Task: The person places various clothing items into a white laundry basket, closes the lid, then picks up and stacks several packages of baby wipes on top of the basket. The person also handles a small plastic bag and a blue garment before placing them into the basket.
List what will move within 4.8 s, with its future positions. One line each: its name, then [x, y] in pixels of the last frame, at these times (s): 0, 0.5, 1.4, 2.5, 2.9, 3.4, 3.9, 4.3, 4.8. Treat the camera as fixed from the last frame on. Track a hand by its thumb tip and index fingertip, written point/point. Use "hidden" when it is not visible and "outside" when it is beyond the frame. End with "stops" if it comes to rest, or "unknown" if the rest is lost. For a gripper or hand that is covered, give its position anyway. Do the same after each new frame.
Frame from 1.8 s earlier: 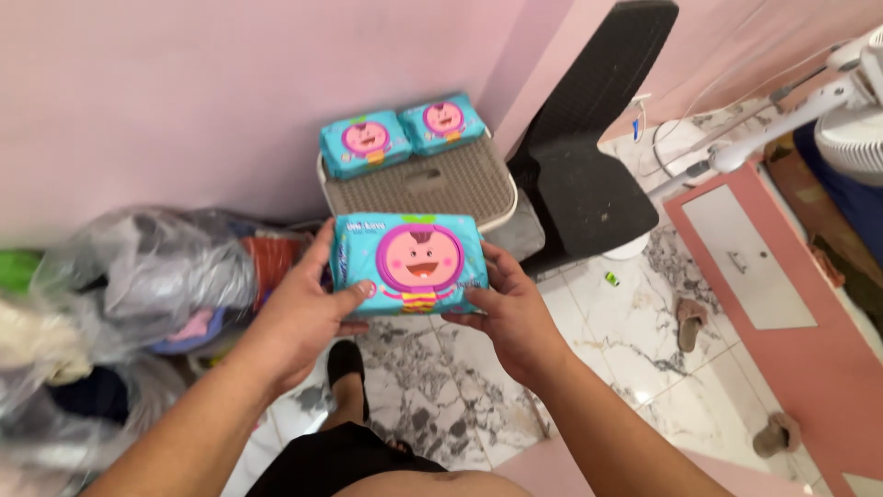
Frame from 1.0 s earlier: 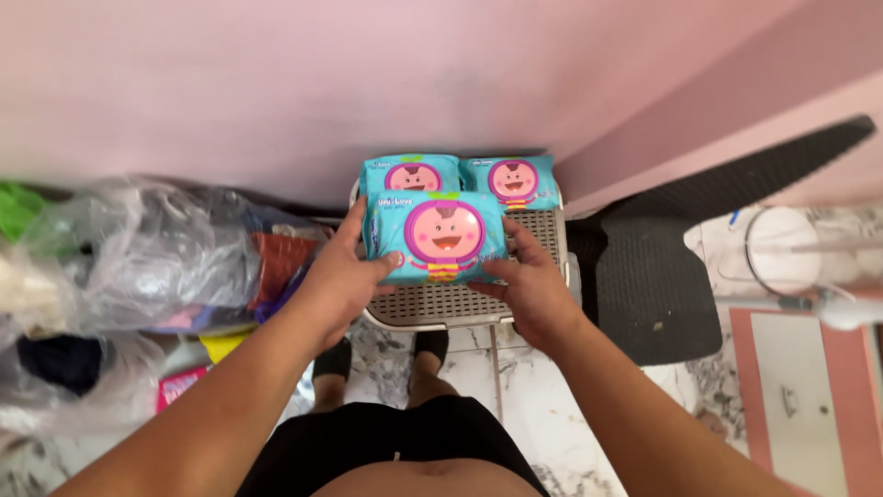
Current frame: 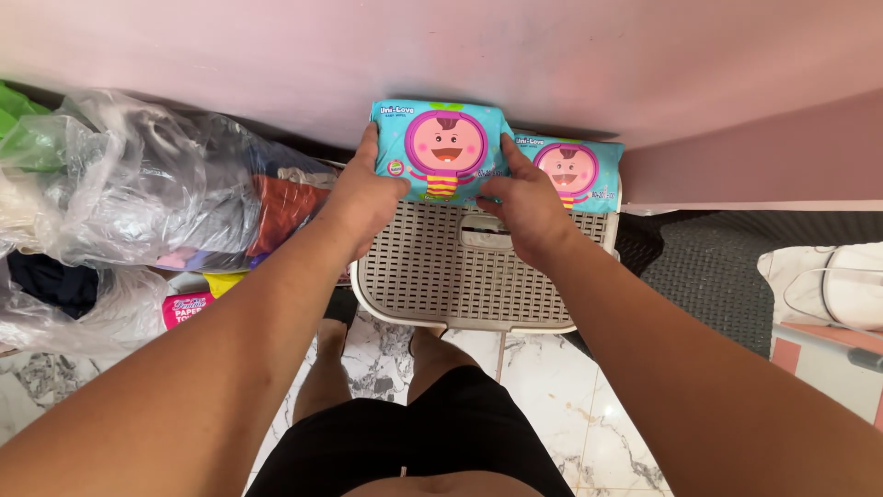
teal baby wipes pack: [440, 152] outside outside outside outside outside hidden hidden hidden
left hand: [405, 189]/[371, 127] [322, 252]/[297, 195] outside outside unknown
right hand: [486, 186]/[502, 141] [492, 279]/[488, 263] [177, 391]/[189, 364] outside outside outside outside outside outside

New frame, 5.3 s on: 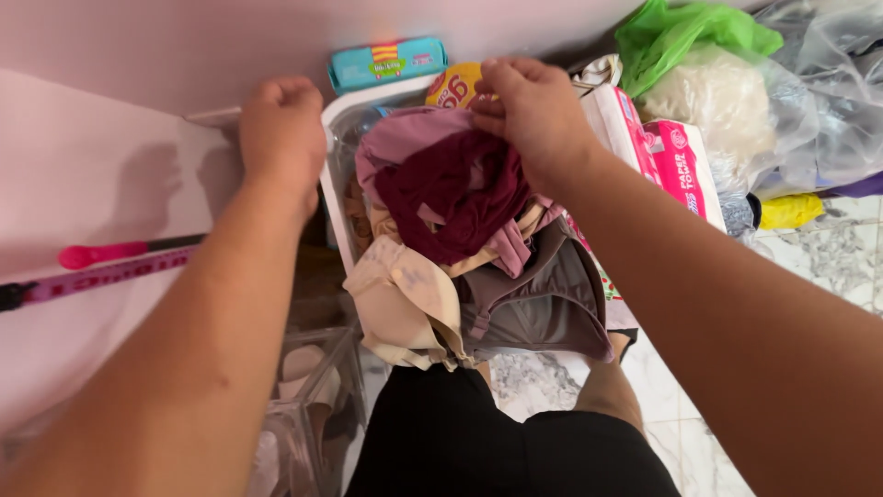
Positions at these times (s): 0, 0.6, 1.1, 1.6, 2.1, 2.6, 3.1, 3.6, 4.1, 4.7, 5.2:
teal baby wipes pack: [388, 64] [388, 64] [388, 64] [390, 60] [404, 53] [383, 71] [465, 116] [586, 234] [712, 342] outside outside
left hand: [311, 88]/[313, 84] [352, 53]/[350, 63] [365, 71]/[374, 89] [355, 78]/[365, 87] [372, 68]/[376, 69] [329, 45]/[352, 52] [412, 104]/[392, 120] [576, 292]/[525, 188] outside/[686, 353] outside unknown
right hand: [490, 61]/[477, 71] [485, 33]/[485, 34] [464, 40]/[467, 46] [440, 49]/[439, 43] [455, 55]/[456, 55] [475, 51]/[464, 52] [525, 134]/[534, 150] [695, 304]/[738, 320] outside outside outside

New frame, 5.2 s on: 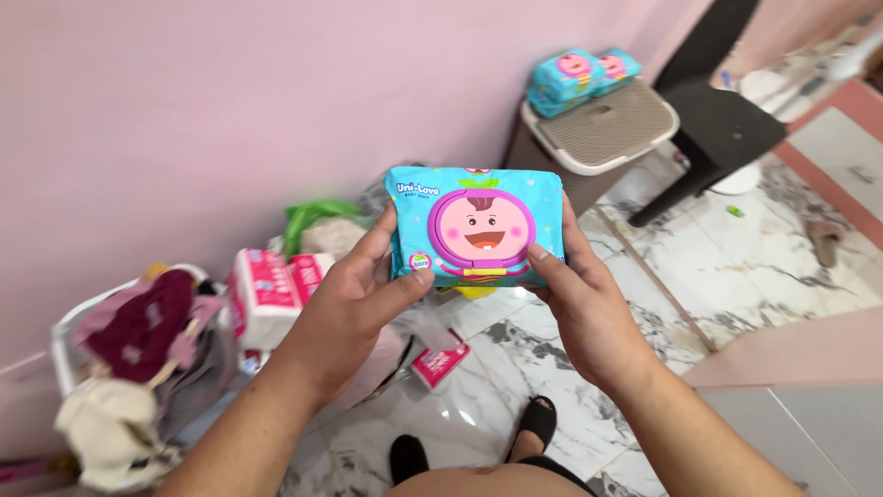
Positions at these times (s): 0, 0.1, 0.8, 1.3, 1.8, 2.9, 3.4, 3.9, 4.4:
teal baby wipes pack: [477, 226] [523, 207] outside outside outside outside outside outside outside
left hand: [431, 272]/[408, 200] [481, 244]/[453, 179] outside/[830, 28] outside outside outside outside outside [689, 61]/[670, 69]
right hand: [537, 247]/[546, 190] [583, 227]/[588, 175] outside outside outside outside outside outside [697, 7]/[684, 17]

